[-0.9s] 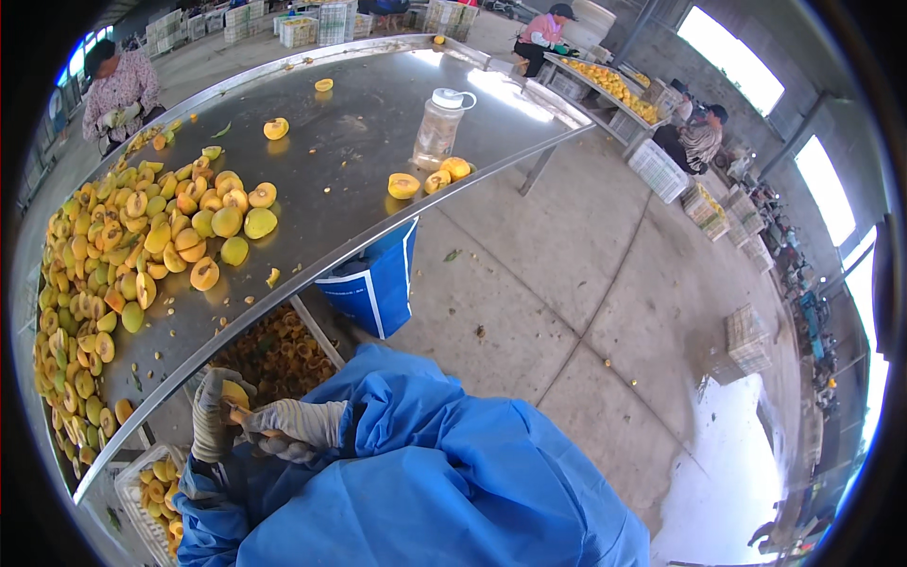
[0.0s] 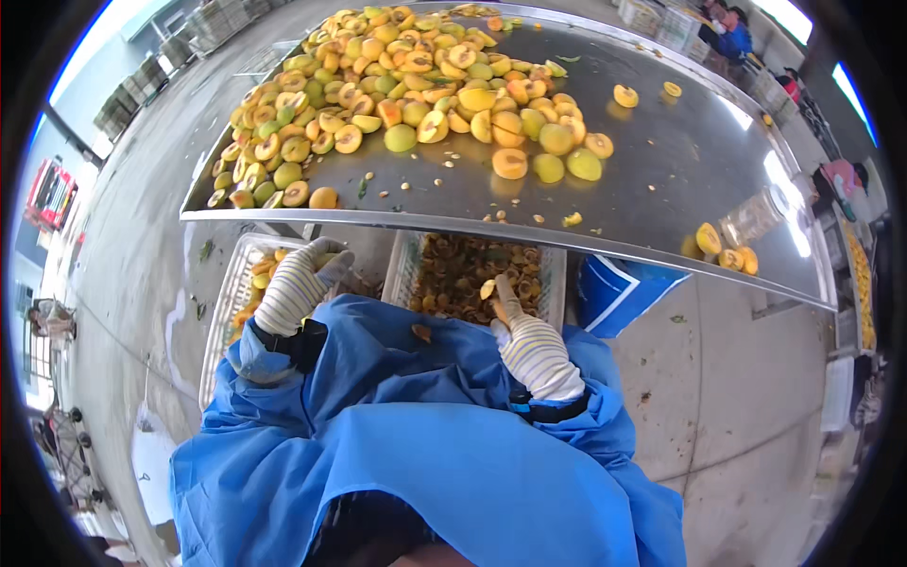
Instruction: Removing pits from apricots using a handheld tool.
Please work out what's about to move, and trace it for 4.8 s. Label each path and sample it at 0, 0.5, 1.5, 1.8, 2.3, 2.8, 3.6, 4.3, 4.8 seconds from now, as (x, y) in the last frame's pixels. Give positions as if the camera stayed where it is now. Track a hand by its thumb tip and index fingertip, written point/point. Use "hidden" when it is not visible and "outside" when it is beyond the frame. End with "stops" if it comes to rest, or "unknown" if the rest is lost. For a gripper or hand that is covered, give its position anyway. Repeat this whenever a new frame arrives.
wooden-handled pitting tool: (500, 310) (492, 304) (475, 290) (481, 297) (461, 304) (463, 318) (497, 300) (492, 316) (482, 315)
yellow apricot half: (432, 128) (432, 128) (444, 256) (458, 276) (457, 283) (464, 285) (416, 268) hidden hidden
yellow apricot half: (482, 126) (482, 126) (482, 126) (482, 126) (482, 126) (482, 126) (482, 126) (482, 126) (446, 130)
left hand: (344, 269)/(341, 259) (385, 145)/(405, 114) (422, 227)/(448, 224) (436, 249)/(462, 245) (443, 246)/(463, 251) (445, 252)/(471, 251) (390, 235)/(414, 235) (398, 167)/(397, 144) (444, 123)/(442, 121)
right hand: (488, 326)/(497, 277) (487, 328)/(473, 304) (467, 309)/(472, 289) (475, 318)/(487, 303) (460, 328)/(472, 301) (466, 321)/(453, 339) (501, 297)/(482, 308) (495, 333)/(503, 286) (484, 335)/(490, 291)

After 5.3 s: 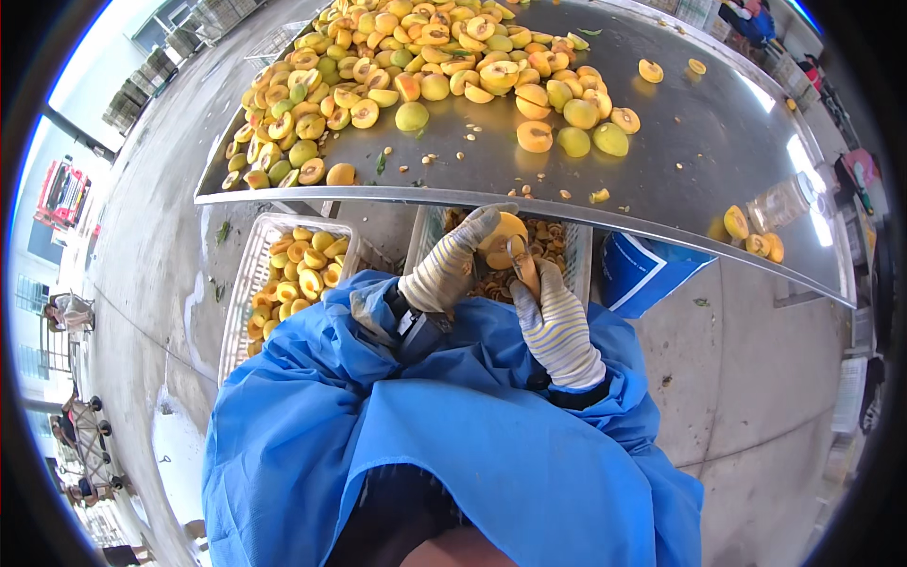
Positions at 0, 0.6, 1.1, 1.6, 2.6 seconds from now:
wooden-handled pitting tool: (524, 268) (514, 286) (513, 296) (526, 278) (498, 295)
yellow apricot half: (502, 240) (496, 260) (488, 283) (497, 247) (484, 271)
left hand: (487, 212)/(513, 213) (491, 235)/(517, 228) (505, 244)/(514, 275) (517, 253)/(524, 237) (471, 230)/(501, 244)
right hand: (517, 286)/(532, 267) (510, 303)/(523, 283) (510, 318)/(520, 306) (514, 289)/(520, 276) (489, 313)/(494, 296)

